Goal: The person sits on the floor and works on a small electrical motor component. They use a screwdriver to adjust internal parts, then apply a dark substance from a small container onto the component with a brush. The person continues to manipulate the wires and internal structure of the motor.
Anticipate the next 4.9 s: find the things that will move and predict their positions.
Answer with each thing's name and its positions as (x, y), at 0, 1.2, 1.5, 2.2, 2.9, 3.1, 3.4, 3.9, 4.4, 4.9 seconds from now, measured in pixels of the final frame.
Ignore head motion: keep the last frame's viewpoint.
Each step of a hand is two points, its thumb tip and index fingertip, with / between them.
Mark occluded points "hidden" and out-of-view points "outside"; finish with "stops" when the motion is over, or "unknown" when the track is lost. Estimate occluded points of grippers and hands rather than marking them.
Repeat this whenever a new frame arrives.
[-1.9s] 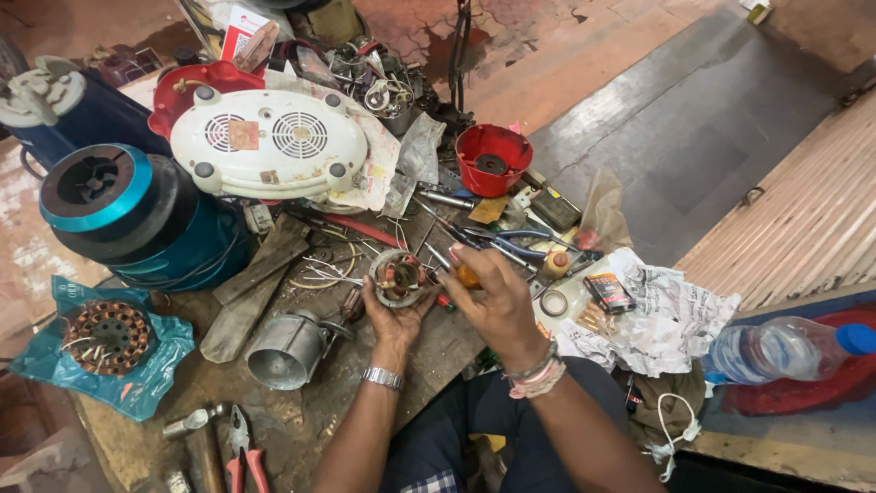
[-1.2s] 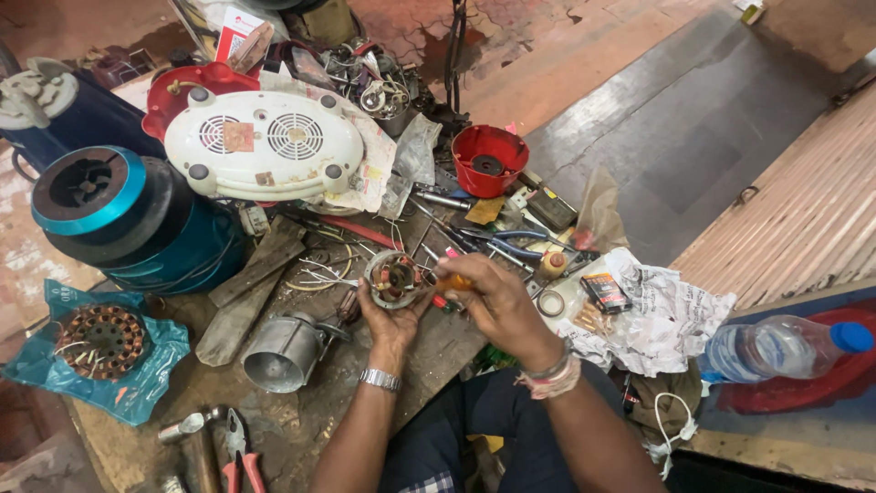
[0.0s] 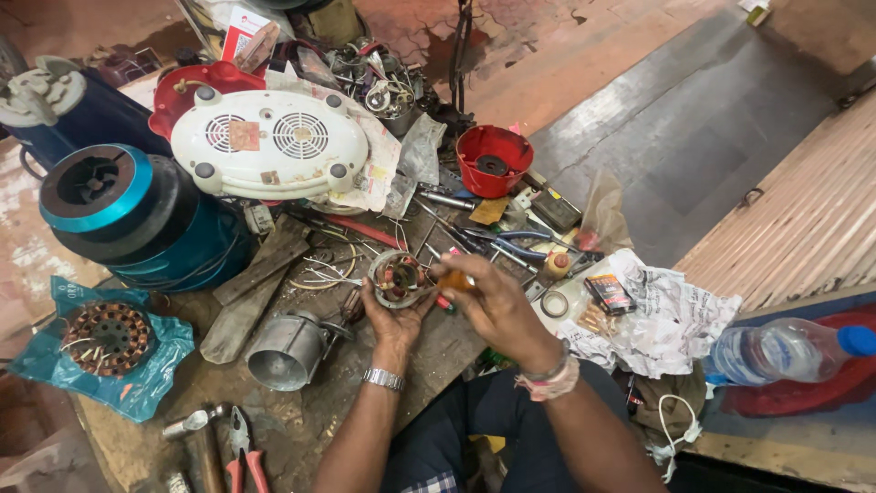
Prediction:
right hand: (444, 293)/(447, 251) (454, 298)/(444, 274) (446, 293)/(449, 254) (456, 288)/(449, 251) (455, 283)/(457, 245) (455, 284)/(455, 243) (455, 288)/(460, 250) (458, 288)/(455, 253) (458, 290)/(455, 246) (436, 308)/(428, 272)

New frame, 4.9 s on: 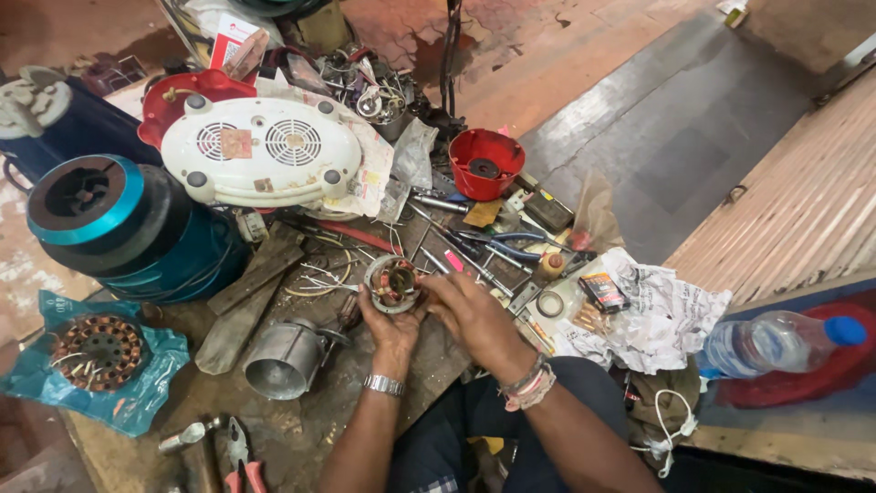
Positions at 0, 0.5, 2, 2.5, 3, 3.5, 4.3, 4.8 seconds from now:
small motor stator with copper windings and white wires: (393, 283) (393, 283) (430, 263) (417, 269) (380, 261) stops
long screwdriver with amber handle: (449, 286) (448, 293) (489, 232) (471, 247) (429, 304) (436, 318) (426, 326) (426, 326)
left hand: (357, 287)/(397, 269) (357, 286)/(395, 268) (379, 262)/(380, 259) (408, 272)/(416, 263) (373, 254)/(380, 251) (379, 250)/(387, 250) (365, 254)/(387, 251) (368, 253)/(384, 249)
right hand: (432, 312)/(423, 276) (459, 317)/(458, 296) (443, 272)/(460, 268) (435, 280)/(442, 284) (445, 347)/(449, 318) (450, 364)/(457, 335) (443, 364)/(448, 341) (443, 363)/(447, 338)

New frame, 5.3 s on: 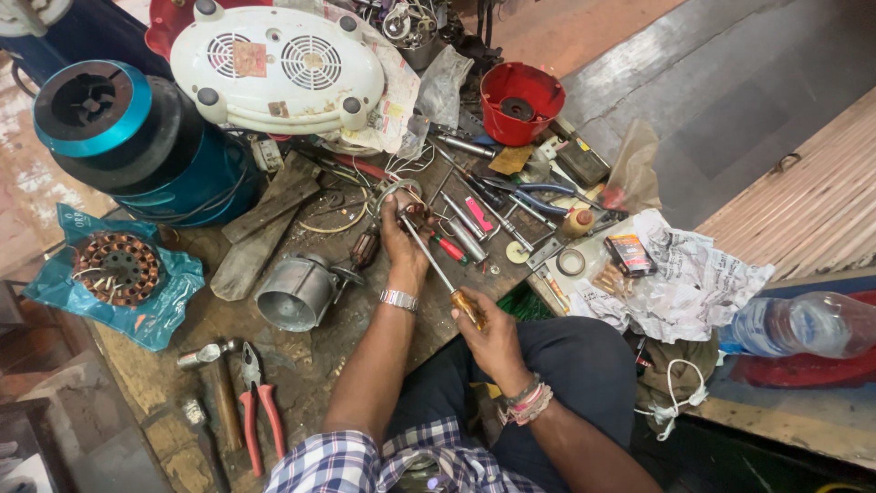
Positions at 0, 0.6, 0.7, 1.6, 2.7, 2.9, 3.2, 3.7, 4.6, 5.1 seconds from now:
left hand: (386, 193)/(404, 190) (401, 199)/(398, 199) (400, 199)/(393, 204) (399, 196)/(399, 194) (400, 198)/(400, 198) (398, 198)/(403, 199) (398, 197)/(402, 196) (400, 200)/(404, 200) (387, 196)/(402, 193) (388, 195)/(404, 192)
right hand: (455, 312)/(462, 289) (463, 307)/(463, 295) (461, 308)/(455, 306) (468, 310)/(479, 292) (463, 315)/(473, 294) (465, 309)/(463, 301) (465, 308)/(471, 296) (460, 312)/(465, 301) (468, 318)/(478, 300) (472, 314)/(480, 292)

